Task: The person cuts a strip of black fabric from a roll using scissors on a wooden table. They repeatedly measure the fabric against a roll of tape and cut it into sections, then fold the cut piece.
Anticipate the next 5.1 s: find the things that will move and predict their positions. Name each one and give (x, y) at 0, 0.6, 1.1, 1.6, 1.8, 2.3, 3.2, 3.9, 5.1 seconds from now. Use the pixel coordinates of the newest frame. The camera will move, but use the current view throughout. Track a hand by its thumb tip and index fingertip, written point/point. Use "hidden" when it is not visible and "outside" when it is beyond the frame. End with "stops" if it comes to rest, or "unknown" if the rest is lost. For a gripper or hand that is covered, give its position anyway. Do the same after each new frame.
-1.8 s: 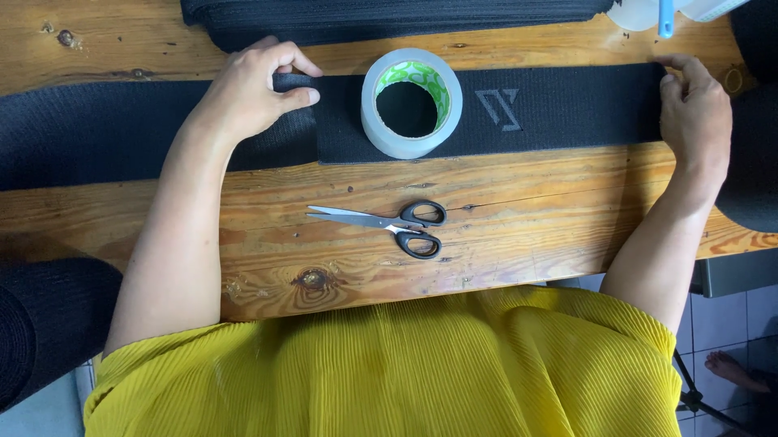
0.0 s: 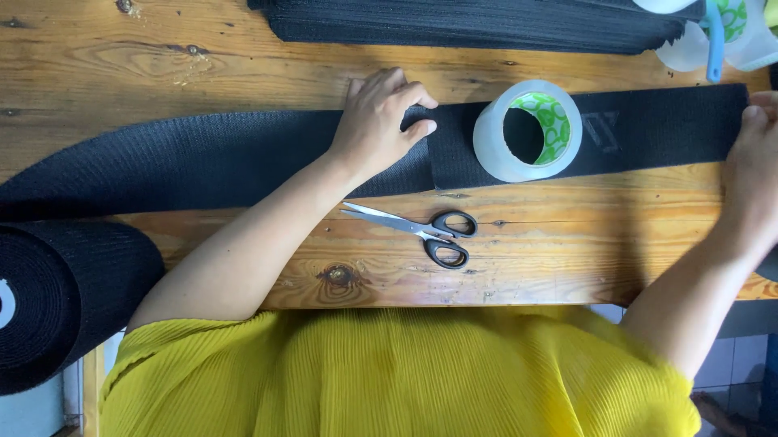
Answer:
black-handled scissors: (423, 231) (441, 233) (496, 277) (481, 241) (478, 236) (467, 223) (451, 194) (445, 179) (445, 177)
left hand: (430, 127)/(428, 106) (417, 113)/(428, 107) (419, 107)/(409, 94) (416, 105)/(415, 106) stops
right hand: (758, 108)/(753, 102) (463, 261)/(473, 237) (520, 321)/(500, 319) (511, 266)/(473, 287) (508, 256)/(474, 281) (495, 238)/(463, 270) (461, 203)/(439, 230) (453, 189)/(430, 221) (450, 182)/(427, 213)

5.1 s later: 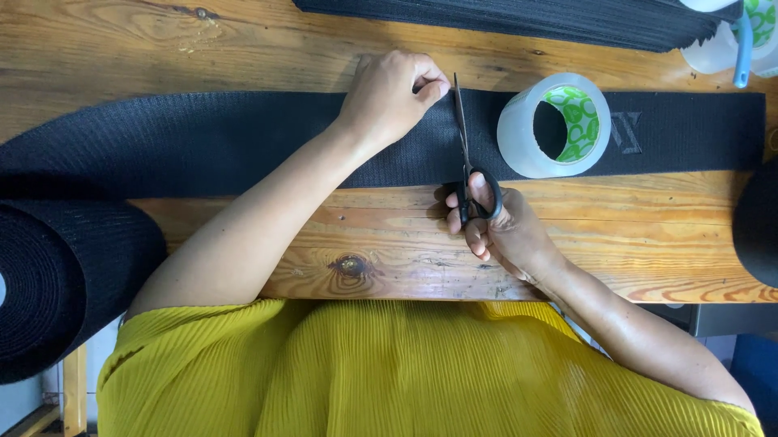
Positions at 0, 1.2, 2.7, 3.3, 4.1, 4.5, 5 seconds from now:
black-handled scissors: (468, 169) (468, 163) (469, 159) (470, 157) (514, 227) (504, 230) (504, 232)
long black fabric strip: (238, 142) (241, 142) (247, 140) (245, 138) (251, 127) (255, 127) (256, 121)
left hand: (448, 86)/(447, 89) (458, 90)/(443, 92) (459, 86)/(440, 102) (459, 86)/(429, 108) (455, 92)/(451, 87) (451, 95)/(449, 89) (458, 109)/(459, 76)
right hand: (479, 175)/(448, 206) (479, 169)/(450, 204) (478, 165)/(455, 203) (482, 161)/(449, 201) (538, 250)/(553, 227) (540, 248)/(541, 213) (555, 175)/(566, 134)

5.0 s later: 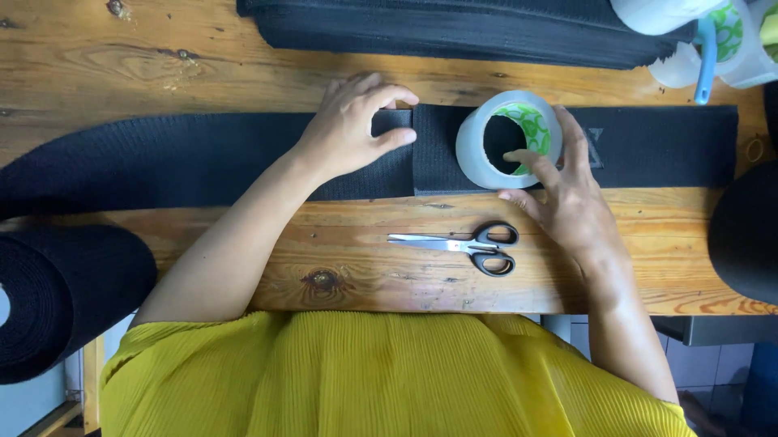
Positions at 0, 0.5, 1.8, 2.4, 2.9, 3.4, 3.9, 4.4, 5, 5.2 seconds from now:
roll of black fabric: (58, 303) (58, 303) (58, 303) (58, 303) (41, 228) (47, 259) (49, 196) (65, 212) stops
long black fabric strip: (216, 158) (217, 161) (227, 157) (227, 157) (227, 157) (227, 157) (234, 107) (227, 110) (236, 129) (237, 131)
clear tape roll: (509, 140) (507, 134) (521, 133) (523, 138) (533, 136) (540, 128) stops
black fabric piece with logo: (588, 147) (588, 147) (588, 147) (588, 147) (588, 147) (588, 147) (588, 147) (616, 136) (623, 138) (623, 136)
left hand: (411, 136)/(410, 106) (406, 208)/(416, 100) (430, 199)/(435, 99) (223, 295)/(118, 194) (96, 243)/(95, 181) (109, 280)/outside (141, 217)/(43, 127) (339, 124)/(326, 67) (430, 124)/(421, 99) (422, 123)/(423, 101)
right hand: (502, 196)/(509, 158) (498, 183)/(520, 157) (514, 183)/(540, 155) (517, 192)/(536, 155) (528, 189)/(549, 161) (532, 180)/(556, 154) (534, 177)/(557, 150) stops

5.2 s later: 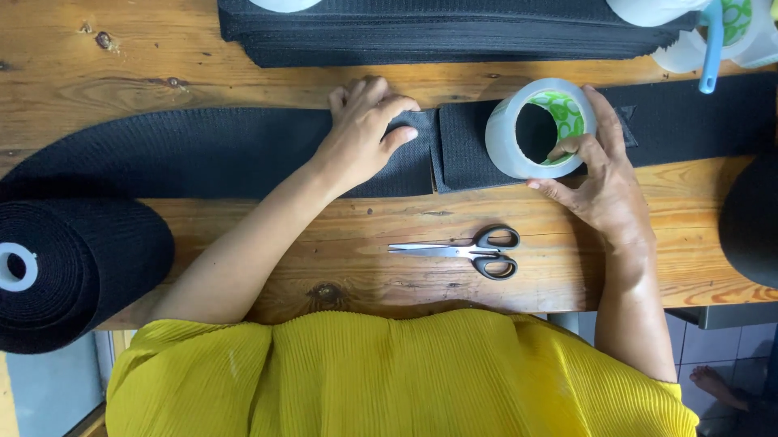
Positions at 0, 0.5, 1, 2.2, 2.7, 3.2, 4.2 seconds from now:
clear tape roll: (541, 129) (541, 128) (533, 131) (530, 128) (527, 130) stops
black fabric piece with logo: (627, 127) (626, 126) (616, 124) (608, 121) (604, 121) (581, 126) (587, 130)
right hand: (532, 183)/(558, 155) (532, 183)/(556, 154) (529, 185)/(551, 159) (524, 181)/(548, 156) (522, 183)/(547, 159) (495, 200)/(511, 179) (450, 190)/(447, 176)

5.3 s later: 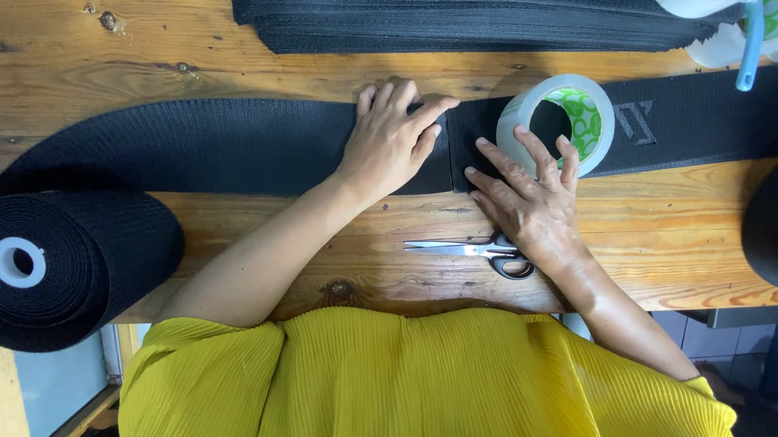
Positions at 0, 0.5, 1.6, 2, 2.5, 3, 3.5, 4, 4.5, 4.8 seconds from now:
black-handled scissors: (483, 250) (483, 250) (525, 276) (503, 165) (519, 226) (475, 258) (462, 252) stops
long black fabric strip: (242, 147) (246, 148) (249, 147) (242, 149) (247, 147) (258, 142) (256, 139) stops
left hand: (434, 124)/(451, 99) (433, 124)/(453, 99) (447, 115)/(446, 112) (444, 119)/(445, 116) (446, 114)/(441, 115) (448, 104)/(442, 106) (440, 103)/(435, 101) stops
right hand: (470, 185)/(469, 170) (509, 248)/(509, 225) (558, 318)/(511, 309) (490, 205)/(480, 208) (525, 266)/(518, 250) (497, 281)/(514, 257) (567, 238)/(576, 232) (645, 158)/(696, 126) (640, 164)/(694, 135) (643, 161)/(698, 133)

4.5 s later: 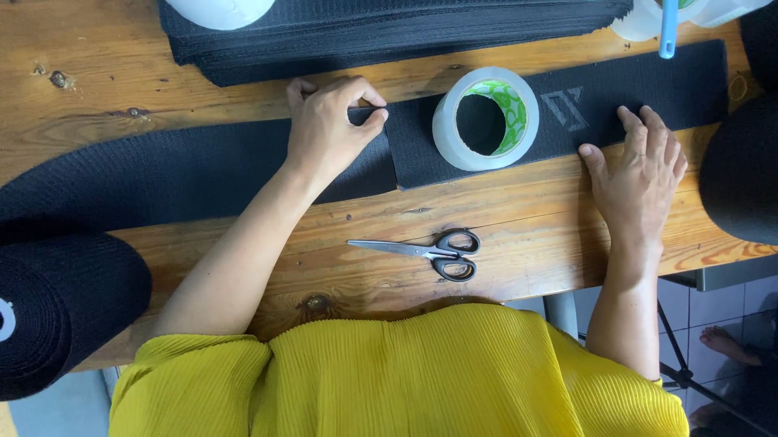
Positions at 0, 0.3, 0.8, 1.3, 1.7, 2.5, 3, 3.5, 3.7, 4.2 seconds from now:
black-handled scissors: (427, 251) (427, 251) (427, 251) (427, 251) (427, 251) (427, 251) (427, 251) (429, 254) (429, 254) (475, 260)
left hand: (383, 112)/(379, 111) (384, 112)/(377, 112) (371, 102)/(373, 114) (374, 105)/(373, 113) (373, 103)/(374, 112) (374, 103)/(375, 113) (376, 105)/(377, 112) (383, 104)/(377, 109) stops
right hand: (580, 144)/(625, 110) (582, 141)/(627, 108) (583, 142)/(626, 108) (585, 143)/(622, 108) (584, 143)/(621, 108) (584, 145)/(620, 107) (483, 251)/(483, 224) (452, 272)/(461, 234) (453, 270)/(463, 246) (484, 301)/(460, 303)

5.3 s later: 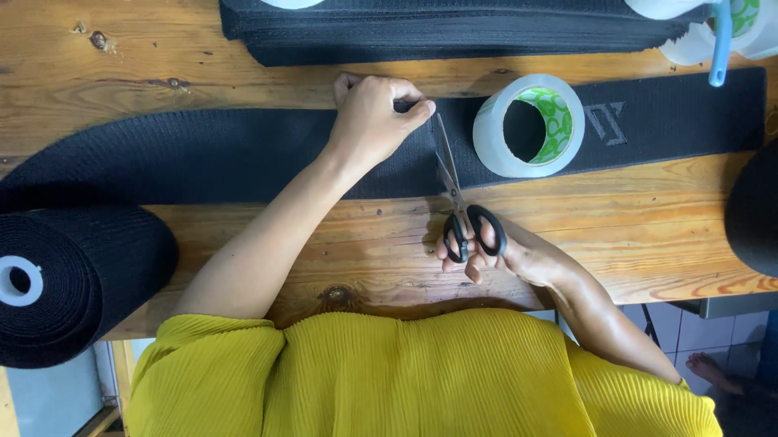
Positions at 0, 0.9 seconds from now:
black-handled scissors: (457, 198) (446, 169)
right hand: (493, 233)/(447, 258) (472, 192)/(436, 217)

